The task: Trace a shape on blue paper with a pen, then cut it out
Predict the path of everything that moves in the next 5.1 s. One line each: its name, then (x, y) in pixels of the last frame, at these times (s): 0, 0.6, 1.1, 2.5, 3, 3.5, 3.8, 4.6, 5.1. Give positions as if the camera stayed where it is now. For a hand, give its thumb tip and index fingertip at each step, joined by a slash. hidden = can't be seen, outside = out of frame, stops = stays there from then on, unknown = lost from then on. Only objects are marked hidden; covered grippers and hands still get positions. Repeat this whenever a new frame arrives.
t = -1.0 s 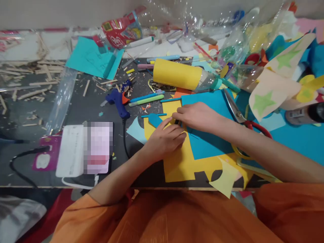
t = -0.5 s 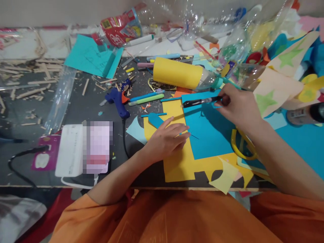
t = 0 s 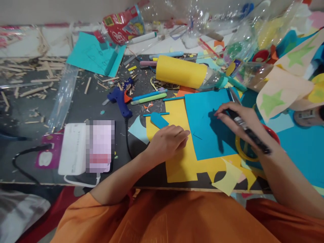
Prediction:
black pen: (247, 130) (216, 142) (240, 125) (211, 128) stops
small rectangular blue paper piece: hidden (191, 132) (184, 125) (181, 127) stops
left hand: (186, 137)/(186, 135) (192, 150)/(192, 148) (183, 149)/(187, 139) (185, 152)/(188, 141) (185, 153)/(188, 141) (187, 154)/(187, 141) (186, 153)/(187, 141) (185, 150)/(188, 142) (185, 150)/(187, 142)
right hand: (216, 115)/(216, 116) (198, 125)/(200, 127) (200, 106)/(195, 118) (186, 122)/(189, 128) (184, 125)/(186, 132) (184, 126)/(186, 133) (184, 126)/(186, 133) stops

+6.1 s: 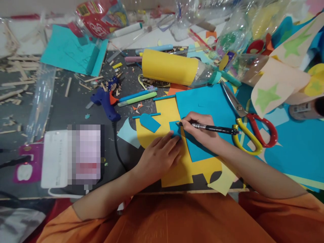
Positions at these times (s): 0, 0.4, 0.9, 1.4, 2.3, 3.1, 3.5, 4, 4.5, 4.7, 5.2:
black pen: (208, 128) (207, 127) (213, 123) (208, 126) (210, 125) (210, 125) (209, 126) (209, 127) (213, 123) (212, 123) (210, 125)

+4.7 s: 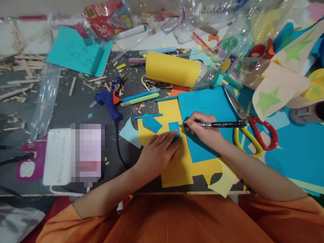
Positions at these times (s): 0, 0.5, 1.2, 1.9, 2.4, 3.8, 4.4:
black pen: (214, 124) (212, 126) (217, 125) (183, 119) (190, 122) stops
small rectangular blue paper piece: (174, 128) (174, 128) (174, 129) (174, 133) (175, 135) (174, 119) (173, 122)
rounded blue paper cutout: (152, 124) (152, 124) (158, 126) (156, 122) (165, 126) hidden hidden
left hand: (177, 147)/(180, 141) (176, 148)/(180, 141) (175, 147)/(180, 141) (172, 142)/(175, 139) (161, 129)/(165, 122) (179, 122)/(181, 125) (175, 120)/(180, 126)
right hand: (188, 122)/(193, 129) (185, 122)/(191, 130) (188, 117)/(187, 123) (174, 143)/(174, 136) (171, 145)/(170, 133) (194, 136)/(184, 122) (241, 130)/(243, 113)

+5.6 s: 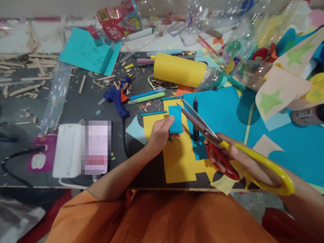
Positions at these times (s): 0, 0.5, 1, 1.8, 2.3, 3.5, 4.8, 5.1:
scissors with red and yellow handles: (215, 140) (205, 139) (203, 138) (203, 138) (204, 137) (211, 138) (215, 140) (216, 141)
left hand: (175, 116)/(181, 132) (177, 115)/(178, 132) (177, 114)/(177, 132) (178, 115)/(177, 133) (178, 114)/(179, 129) (182, 117)/(178, 124) (177, 119)/(173, 125) (175, 117)/(172, 123)
right hand: (227, 146)/(213, 154) (216, 143)/(203, 155) (214, 142)/(196, 148) (212, 143)/(195, 148) (213, 145)/(198, 150) (219, 146)/(211, 153) (228, 148)/(209, 151) (232, 151)/(210, 151)

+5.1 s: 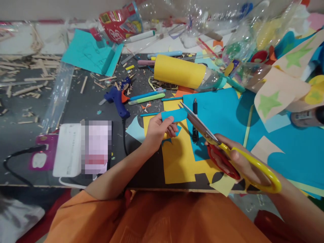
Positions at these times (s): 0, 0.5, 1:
left hand: (175, 118)/(172, 123) (173, 115)/(173, 120) (173, 112)/(172, 121)
right hand: (231, 152)/(209, 152) (233, 159)/(209, 153) (228, 160)/(211, 155)

